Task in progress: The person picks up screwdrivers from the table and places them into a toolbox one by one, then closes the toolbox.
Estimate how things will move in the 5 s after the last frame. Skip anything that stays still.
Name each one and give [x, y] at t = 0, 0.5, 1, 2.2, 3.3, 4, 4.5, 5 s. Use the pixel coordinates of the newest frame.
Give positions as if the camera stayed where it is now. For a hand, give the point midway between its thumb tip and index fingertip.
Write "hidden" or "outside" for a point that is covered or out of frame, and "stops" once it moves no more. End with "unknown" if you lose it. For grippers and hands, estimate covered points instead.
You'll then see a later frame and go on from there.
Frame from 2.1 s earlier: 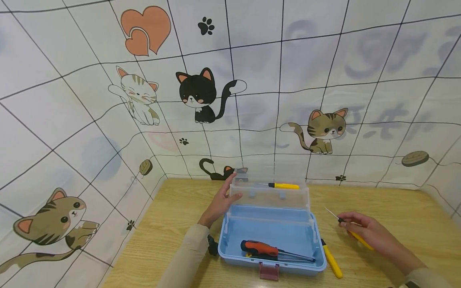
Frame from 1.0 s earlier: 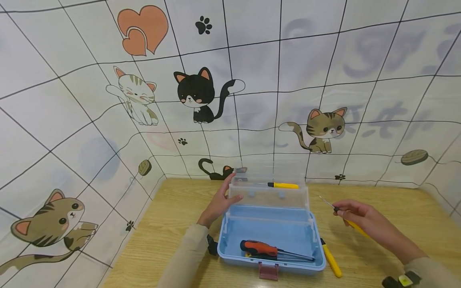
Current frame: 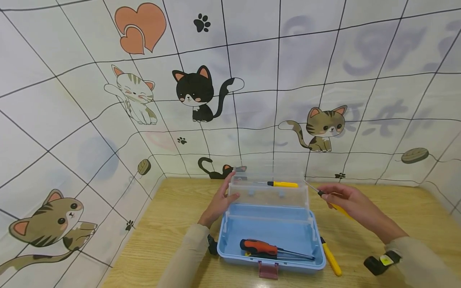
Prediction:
small yellow-handled screwdriver: [328, 200] [320, 192] [309, 184] [289, 177] [278, 177] stops
right hand: [324, 193] [316, 186] [308, 181] [289, 177] [281, 179] [277, 176] stops

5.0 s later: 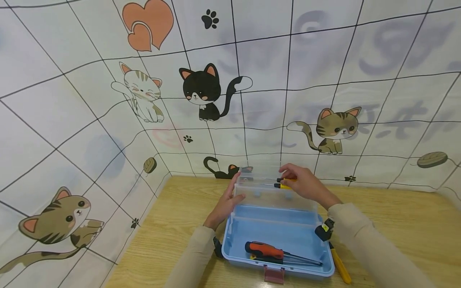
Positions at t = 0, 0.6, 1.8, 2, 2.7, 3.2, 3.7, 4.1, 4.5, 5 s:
right hand: [283, 178] [283, 178] [284, 175] [285, 174] [298, 172] [319, 184] [334, 209] [336, 221] [339, 233] [338, 241]

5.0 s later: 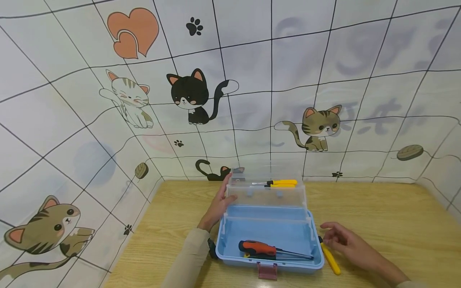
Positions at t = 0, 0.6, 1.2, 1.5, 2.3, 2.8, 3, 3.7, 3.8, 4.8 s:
small yellow-handled screwdriver: [323, 246] [323, 246] [323, 245] [324, 245] [324, 243] [324, 241] [324, 241] [324, 238] [324, 235] [336, 219]
right hand: [327, 234] [325, 238] [323, 240] [324, 239] [323, 238] [323, 237] [323, 236] [326, 234] [327, 232] [340, 212]

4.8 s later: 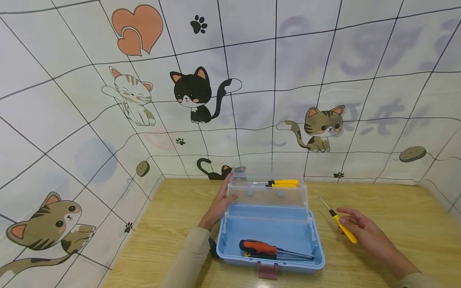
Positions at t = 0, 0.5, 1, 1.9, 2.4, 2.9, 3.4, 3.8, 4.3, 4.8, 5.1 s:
small yellow-handled screwdriver: [338, 220] [340, 218] [342, 212] [340, 208] [337, 209] [335, 206] [336, 197] [333, 191] [330, 186] [329, 180] [327, 178]
right hand: [341, 213] [343, 211] [345, 207] [344, 204] [341, 204] [340, 201] [339, 192] [336, 187] [334, 182] [333, 176] [332, 173]

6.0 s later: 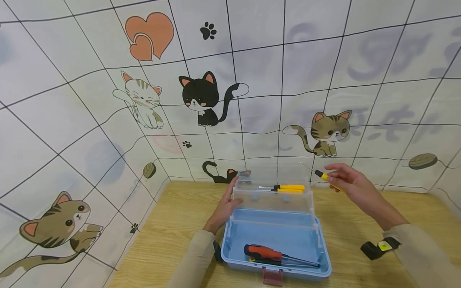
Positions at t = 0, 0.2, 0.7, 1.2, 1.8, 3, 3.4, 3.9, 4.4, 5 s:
small yellow-handled screwdriver: [325, 177] [322, 176] [316, 173] [306, 171] [296, 171] [282, 179] stops
right hand: [328, 173] [326, 172] [319, 170] [309, 168] [299, 167] [286, 175] [284, 176] [285, 178] [286, 179] [292, 177]

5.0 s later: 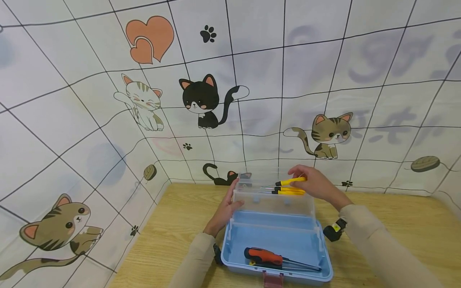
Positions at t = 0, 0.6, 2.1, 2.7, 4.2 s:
left hand: [242, 190] [242, 190] [243, 190] [243, 189] [233, 186]
right hand: [292, 180] [295, 180] [299, 184] [310, 180] [317, 186]

